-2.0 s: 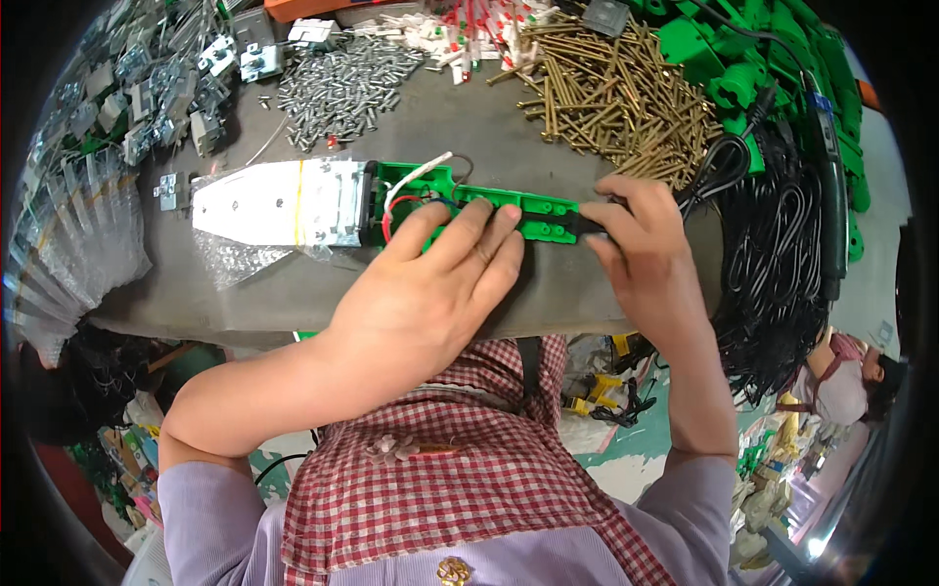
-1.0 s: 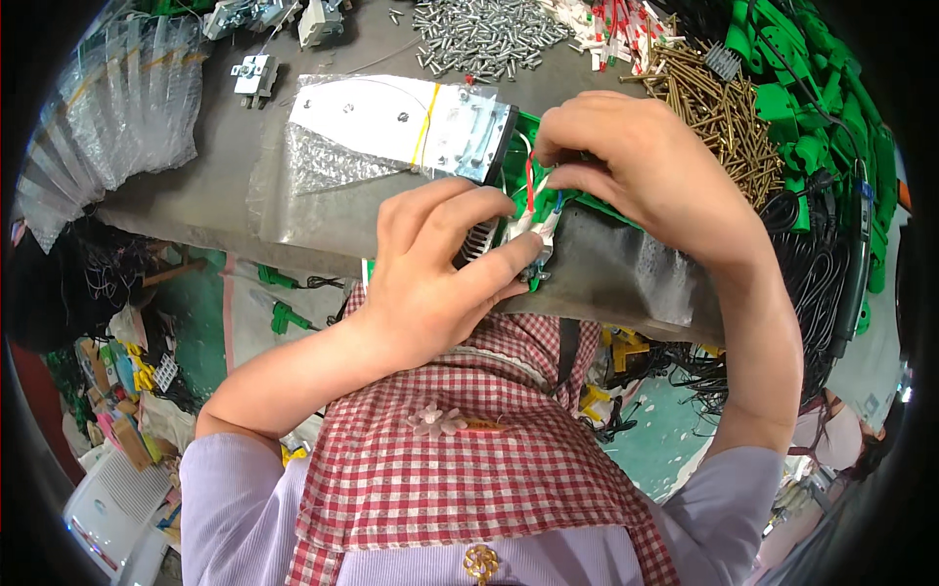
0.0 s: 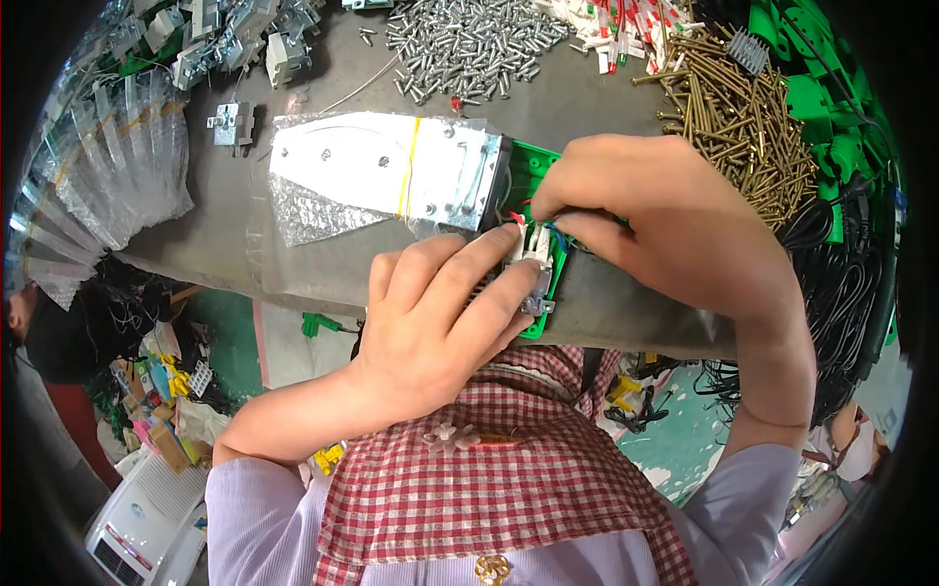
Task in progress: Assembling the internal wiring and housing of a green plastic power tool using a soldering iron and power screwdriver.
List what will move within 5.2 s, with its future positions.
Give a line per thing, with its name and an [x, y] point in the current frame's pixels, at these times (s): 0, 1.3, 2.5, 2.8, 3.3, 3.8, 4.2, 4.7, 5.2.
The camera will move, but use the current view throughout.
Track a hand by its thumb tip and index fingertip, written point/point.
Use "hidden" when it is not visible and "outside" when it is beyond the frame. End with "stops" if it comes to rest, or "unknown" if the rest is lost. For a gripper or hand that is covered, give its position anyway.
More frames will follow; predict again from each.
green power tool body with metal heating plate: [506, 185] [508, 187] [511, 179] [511, 180] [509, 179] [490, 186] [492, 183] [475, 196] [509, 176]
green plastic housing cover: hidden hidden hidden hidden hidden [860, 175] [856, 146] [878, 176] [731, 100]
left hand: [517, 321]/[527, 257] [504, 324]/[535, 248] [504, 313]/[531, 245] [507, 311]/[526, 244] [503, 314]/[533, 250] [483, 311]/[515, 252] [490, 306]/[515, 251] [477, 308]/[489, 258] [508, 300]/[521, 263]
right hand: [573, 227]/[562, 211] [575, 243]/[565, 202] [566, 234]/[554, 198] [565, 239]/[556, 193] [558, 219]/[550, 198] [616, 194]/[620, 145] [807, 143]/[826, 142] [872, 244]/[885, 225] [769, 161]/[785, 118]

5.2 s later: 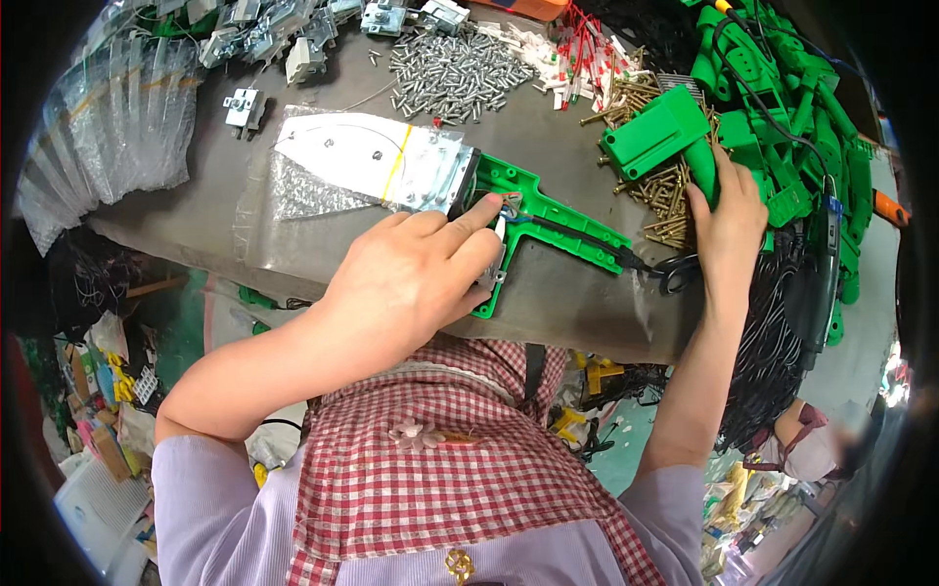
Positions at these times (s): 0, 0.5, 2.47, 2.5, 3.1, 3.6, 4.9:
green power tool body with metal heating plate: [472, 185] [474, 183] [471, 186] [470, 185] [476, 186] [477, 187] [451, 177]
green plastic housing cover: [668, 135] [752, 262] [577, 94] [577, 94] [582, 98] [763, 251] [528, 226]
left hand: [463, 292]/[477, 255] [462, 291]/[481, 251] [468, 300]/[479, 261] [468, 300]/[478, 262] [458, 294]/[478, 261] [460, 294]/[476, 253] [471, 294]/[477, 179]
right hand: [701, 187]/[717, 150] [680, 270]/[693, 197] [522, 210]/[489, 212] [521, 211]/[489, 213] [620, 141]/[634, 109] [739, 246]/[711, 192] [575, 248]/[585, 195]

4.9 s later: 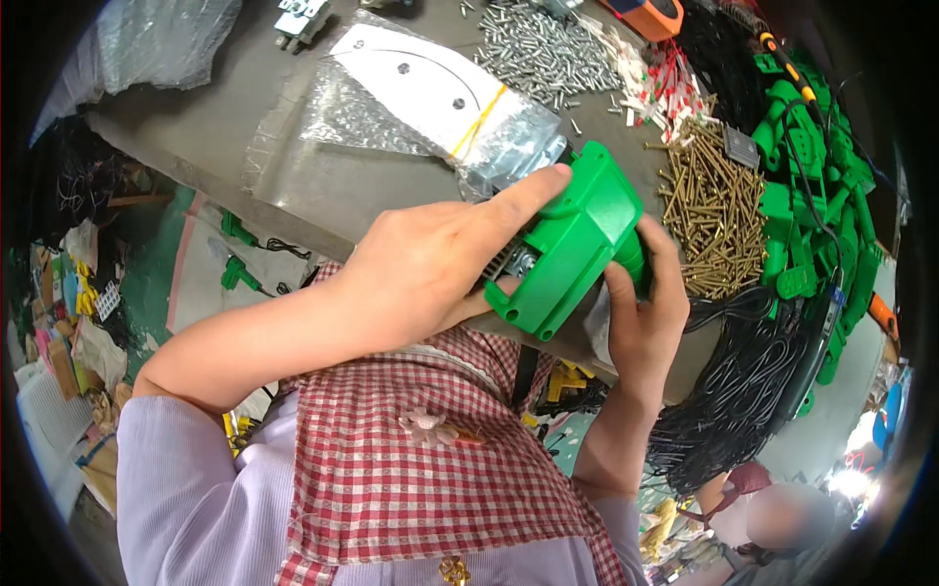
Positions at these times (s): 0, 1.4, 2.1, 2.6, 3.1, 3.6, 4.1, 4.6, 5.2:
green power tool body with metal heating plate: [546, 164] [526, 178] [536, 203] [527, 197] [527, 197] [527, 197] [504, 190] [516, 207] [516, 207]
green plastic housing cover: [584, 234] [572, 241] [571, 246] [553, 237] [553, 237] [553, 237] [536, 243] [543, 254] [543, 254]
small silver screw: hidden hidden hidden hidden hidden hidden hidden [644, 135] [638, 292]
small silver screw: hidden hidden hidden hidden hidden hidden hidden [554, 91] [648, 279]
left hand: [500, 287]/[552, 172] [589, 250]/[631, 165] [578, 232]/[564, 174] [576, 129]/[596, 124] [463, 322]/[481, 310] [447, 327]/[480, 309] [526, 214]/[567, 158] [506, 107]/[519, 100] [635, 277]/[636, 257]
right hand: [608, 265]/[635, 218] [610, 240]/[625, 198] [629, 160]/[632, 142] [609, 102]/[609, 95] [568, 311]/[575, 287] [621, 222]/[622, 206] [603, 173]/[594, 149] [638, 155]/[644, 137] [615, 314]/[633, 293]

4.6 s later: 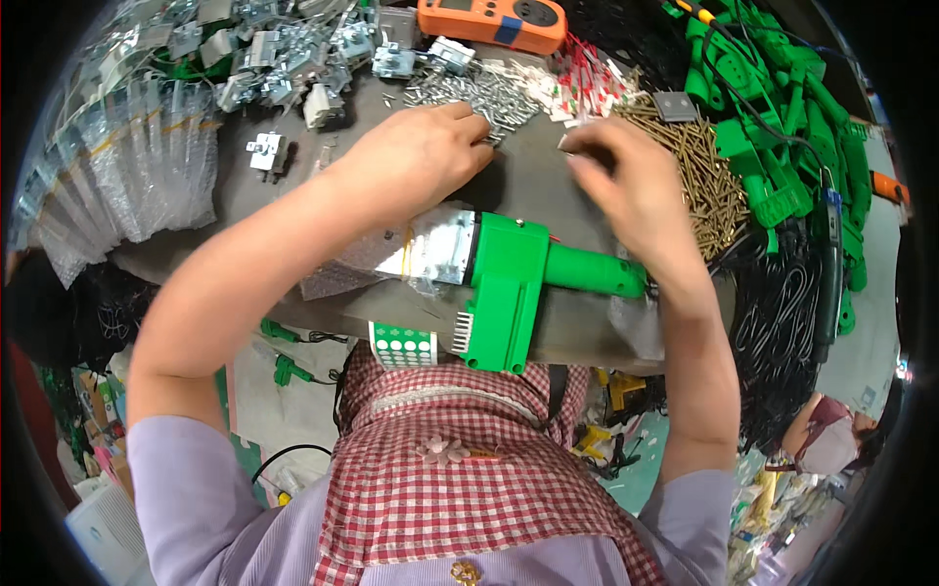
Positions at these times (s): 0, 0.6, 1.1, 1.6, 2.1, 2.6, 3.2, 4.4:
green plastic housing cover: [514, 278] [514, 278] [514, 278] [514, 278] [510, 286] [496, 292] [499, 313] [495, 276]
dark electric screwdriver: [829, 275] [829, 275] [829, 275] [829, 275] [829, 275] [829, 275] [798, 309] [765, 325]
long brass screw: hidden hidden [668, 223] [573, 327] [539, 287] hidden hidden hidden
long brass screw: hidden hidden [623, 191] [575, 225] [549, 222] hidden hidden hidden
small silver screw: [566, 148] [618, 285] [617, 285] [617, 285] [617, 285] [617, 285] [617, 285] hidden
small silver screw: [484, 141] [624, 270] [619, 262] [619, 262] [619, 262] [619, 262] [619, 262] hidden
left hand: [455, 168]/[463, 158] [617, 272]/[614, 253] [609, 206]/[618, 190] [582, 201]/[614, 179] [548, 215]/[580, 204] [512, 242]/[534, 236] [574, 283]/[626, 230] [582, 295]/[598, 257]
right hand: [576, 165]/[575, 146] [616, 310]/[620, 287] [662, 236]/[670, 222] [592, 341]/[600, 332] [554, 313]/[562, 295] [772, 281]/[789, 268] [805, 305]/[801, 254] [773, 367]/[806, 215]

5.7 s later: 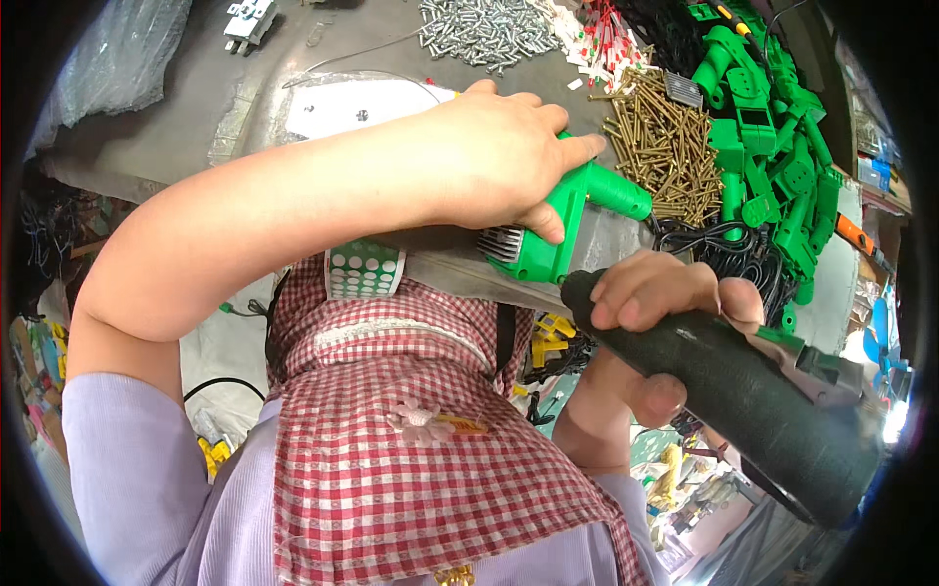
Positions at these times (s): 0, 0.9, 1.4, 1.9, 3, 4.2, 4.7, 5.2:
green power tool body with metal heating plate: [499, 161] [493, 159] [487, 227] [487, 235] [468, 231] [474, 235] [408, 263] [399, 267]
green plastic housing cover: [558, 208] [558, 207] [535, 276] [536, 289] [509, 269] [513, 267] [460, 288] [455, 292]
dark electric screwdriver: [719, 384] [656, 354] [777, 304] [765, 233] [681, 299] [657, 279] [647, 285] [648, 279]
long brass screw: hidden hidden hidden hidden hidden [563, 272] [512, 303] [508, 306]
red LED with red and black leads: hidden hidden hidden hidden [491, 153] [495, 143] [518, 127] [518, 127]
left hand: [544, 228]/[591, 144] [497, 190]/[580, 172] [481, 258]/[561, 259] [480, 277]/[557, 266] [463, 281]/[519, 166] [479, 280]/[535, 164] [463, 265]/[477, 219] [434, 260]/[472, 214]
right hand: [652, 465]/[760, 268] [604, 485]/[703, 260] [791, 388]/[792, 232] [732, 334]/[779, 146] [739, 324]/[729, 284] [714, 293]/[702, 257] [696, 308]/[691, 258] [697, 307]/[696, 256]

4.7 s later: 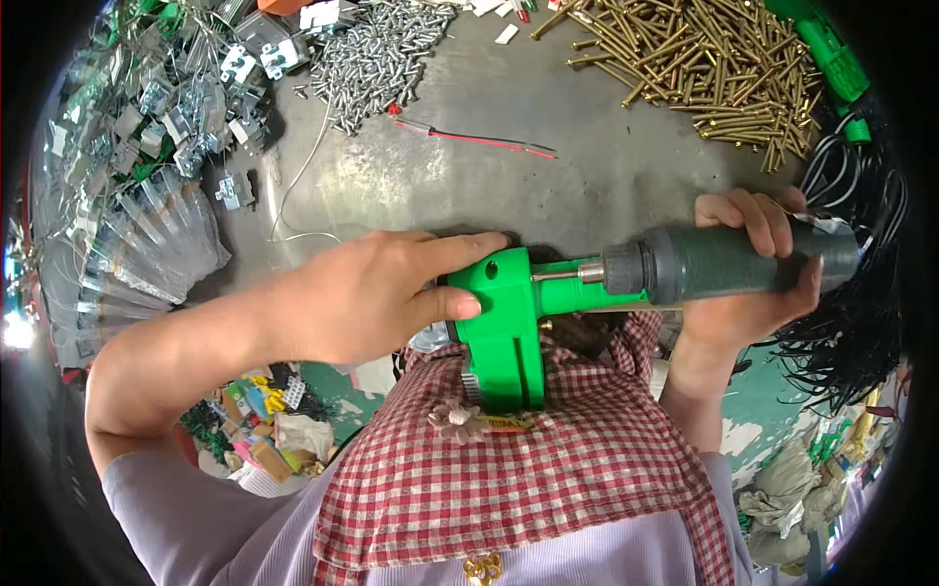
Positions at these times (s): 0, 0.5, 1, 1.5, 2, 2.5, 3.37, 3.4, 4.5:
green power tool body with metal heating plate: [452, 300] [447, 306] [460, 277] [474, 267] [494, 264] [501, 268] [460, 246] [460, 246] hidden
green plastic housing cover: [506, 311] [504, 314] [512, 297] [523, 292] [540, 283] [542, 285] [506, 266] [506, 266] [778, 398]
dark electric screwdriver: [726, 262] [722, 263] [764, 297] [759, 297] [760, 301] [757, 302] hidden hidden hidden
bundled black power cord: [752, 216] [752, 216] [752, 216] [752, 216] [752, 216] [752, 216] [752, 216] [749, 226] [673, 373]
long brass screw: [546, 324] [546, 326] [560, 304] [573, 290] hidden hidden hidden hidden hidden
left hand: [465, 308]/[492, 241] [445, 308]/[486, 238] [462, 340]/[446, 221] [476, 331]/[457, 217] [483, 321]/[464, 217] [483, 324]/[463, 222] [307, 237]/[273, 201] [301, 241]/[271, 206] [611, 440]/[614, 403]
right hand: [822, 270]/[800, 187] [822, 270]/[805, 184] [856, 321]/[838, 230] [849, 336]/[834, 247] [837, 338]/[835, 269] [835, 331]/[832, 268] [801, 251]/[825, 178] [679, 281]/[668, 195] [789, 312]/[843, 248]

